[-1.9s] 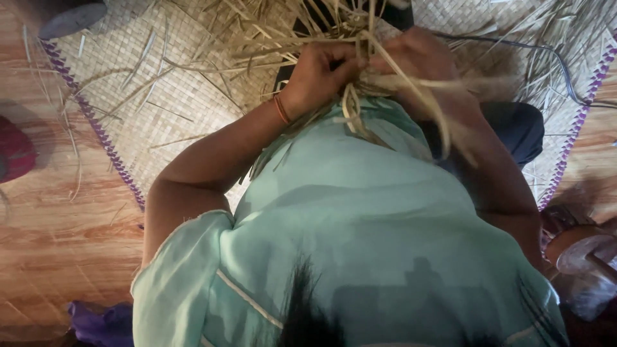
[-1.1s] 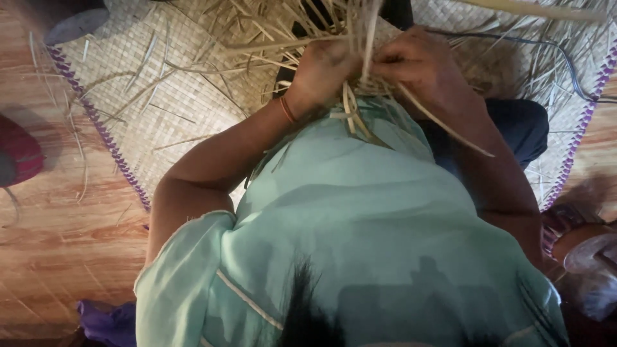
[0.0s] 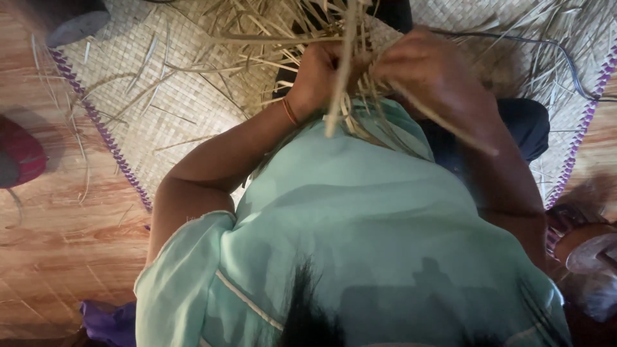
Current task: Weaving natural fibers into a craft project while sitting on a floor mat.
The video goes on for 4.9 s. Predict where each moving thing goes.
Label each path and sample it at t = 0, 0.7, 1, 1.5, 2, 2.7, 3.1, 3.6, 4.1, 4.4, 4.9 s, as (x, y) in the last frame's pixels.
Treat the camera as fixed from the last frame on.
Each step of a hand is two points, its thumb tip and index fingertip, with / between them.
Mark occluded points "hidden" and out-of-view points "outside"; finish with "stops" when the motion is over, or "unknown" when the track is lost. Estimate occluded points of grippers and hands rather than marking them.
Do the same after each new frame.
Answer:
partly woven straw piece with loose fiber strips: (364, 67) (367, 57) (364, 57) (363, 60) (366, 59) (376, 58) (373, 61) stops
left hand: (366, 60)/(358, 77) (366, 66)/(364, 49) (366, 72)/(372, 56) (366, 70)/(366, 62) (369, 58)/(357, 75) (377, 62)/(374, 71) (369, 62)/(375, 56) (365, 66)/(364, 67) (365, 67)/(360, 73) (361, 64)/(353, 76) (365, 67)/(370, 59)
right hand: (386, 81)/(379, 70) (383, 50)/(379, 39) (381, 62)/(381, 43) (379, 61)/(373, 43) (389, 54)/(390, 41) (471, 14)/(490, 5) (523, 0)/outside (545, 15)/(550, 13) (539, 19)/(551, 13) (540, 19)/(546, 12) (409, 53)/(461, 22)

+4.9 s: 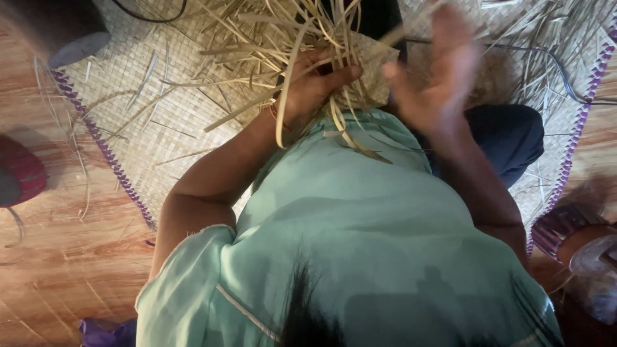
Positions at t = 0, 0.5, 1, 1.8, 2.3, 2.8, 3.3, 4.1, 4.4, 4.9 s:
partly woven straw piece with loose fiber strips: (359, 69) (359, 87) (358, 93) (362, 68) (368, 68) (371, 66) (367, 68) (367, 72) (368, 70) (360, 67)
left hand: (355, 75)/(359, 67) (344, 95)/(354, 76) (352, 110)/(363, 97) (366, 62)/(366, 57) (369, 64)/(371, 63) (371, 63)/(371, 65) (365, 70)/(369, 68) (347, 71)/(347, 77) (361, 82)/(350, 72) (342, 81)/(340, 90)
right hand: (397, 60)/(444, 31) (372, 108)/(380, 89) (376, 126)/(376, 116) (386, 60)/(408, 28) (387, 62)/(392, 51) (391, 73)/(390, 65) (381, 75)/(380, 70) (341, 128)/(335, 106) (341, 129)/(335, 110) (378, 99)/(379, 79)

